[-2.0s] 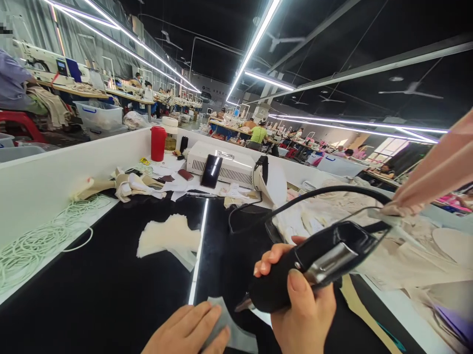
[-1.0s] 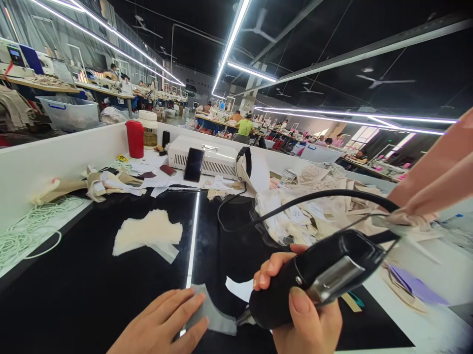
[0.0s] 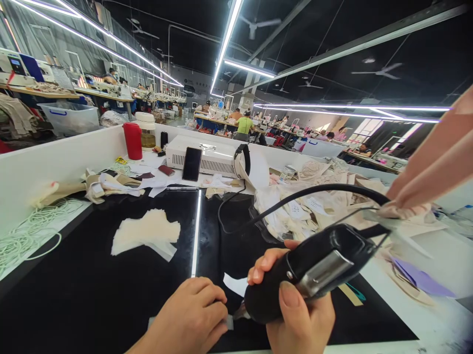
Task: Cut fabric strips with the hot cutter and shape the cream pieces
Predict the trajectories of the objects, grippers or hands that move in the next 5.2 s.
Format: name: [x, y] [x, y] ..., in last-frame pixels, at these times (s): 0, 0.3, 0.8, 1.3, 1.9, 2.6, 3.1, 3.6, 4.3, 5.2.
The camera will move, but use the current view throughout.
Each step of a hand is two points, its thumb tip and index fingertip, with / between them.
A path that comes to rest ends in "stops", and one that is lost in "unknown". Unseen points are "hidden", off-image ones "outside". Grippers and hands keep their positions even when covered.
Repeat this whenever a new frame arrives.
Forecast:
black handheld hot cutter: [310, 271] [304, 270] [309, 280] [264, 266] [202, 260] hidden hidden [239, 243] [225, 245] [206, 254]
sheer grayish fabric piece: [226, 322] [226, 321] [227, 322] [187, 309] [175, 321] [175, 319] [162, 324] [182, 313] [183, 310] [172, 319]
left hand: [231, 315]/[225, 323] [230, 318]/[225, 322] [230, 322]/[226, 323] [154, 340]/[165, 314] [148, 332]/[153, 328] [152, 335]/[161, 315] [129, 328]/[155, 314] [138, 321]/[160, 328] [161, 332]/[189, 294] [153, 346]/[187, 294]
right hand: [285, 274]/[288, 249] [280, 269]/[284, 249] [286, 277]/[287, 254] [233, 278]/[247, 245] [172, 270]/[198, 236] unknown

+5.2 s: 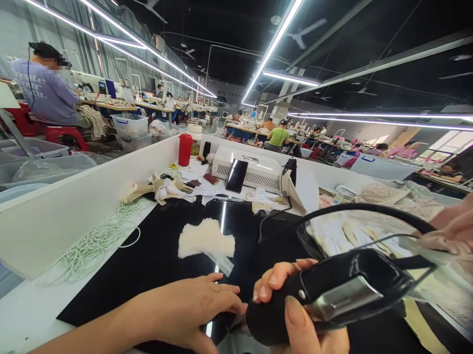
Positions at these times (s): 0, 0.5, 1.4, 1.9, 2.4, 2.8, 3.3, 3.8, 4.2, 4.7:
black handheld hot cutter: [325, 295] [358, 301] [413, 312] [416, 326] [426, 336] [444, 335] [413, 316] [410, 326] [405, 330] [414, 349]
sheer grayish fabric piece: [238, 342] [232, 345] [268, 326] [268, 326] [267, 324] [269, 325] [270, 323] [268, 323] [269, 325] [269, 328]
left hand: outside/[252, 318] outside/[250, 324] [250, 298]/[252, 310] outside/[280, 340] outside/[283, 336] outside/[287, 342] outside/[285, 341] outside/[282, 341] outside/[282, 342] outside/[287, 338]

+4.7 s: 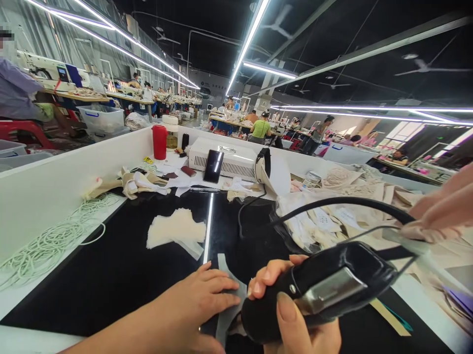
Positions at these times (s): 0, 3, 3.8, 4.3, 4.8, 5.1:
black handheld hot cutter: [318, 290] [316, 277] [316, 277] [305, 288] [331, 280] [344, 277]
sheer grayish fabric piece: [233, 300] hidden [232, 303] [228, 306] [225, 310] [233, 304]
right hand: [286, 287]/[293, 262] [284, 269]/[298, 254] [282, 270]/[296, 254] [274, 282]/[285, 262] unknown

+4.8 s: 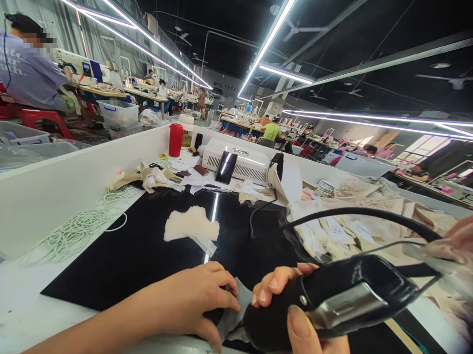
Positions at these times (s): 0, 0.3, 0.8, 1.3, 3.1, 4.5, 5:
black handheld hot cutter: [359, 289] [371, 287] [362, 282] [376, 280] [363, 230] stops
sheer grayish fabric piece: [236, 307] [246, 302] [244, 301] [249, 301] [194, 263] [189, 252] [193, 246]
left hand: outside/[243, 320] outside/[249, 315] outside/[255, 316] outside/[257, 317] [187, 261]/[183, 258] [179, 248]/[183, 251] [183, 243]/[185, 247]

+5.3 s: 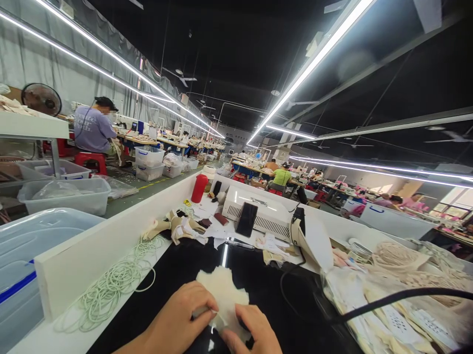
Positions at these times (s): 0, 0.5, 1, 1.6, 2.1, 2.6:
stack of cream fabric pieces: [221, 289] [219, 290] [218, 289] [219, 288] [215, 323] outside
left hand: [212, 312]/[214, 321] [206, 299]/[215, 281] [215, 300]/[216, 276] [213, 297]/[213, 277] outside/[222, 330] unknown

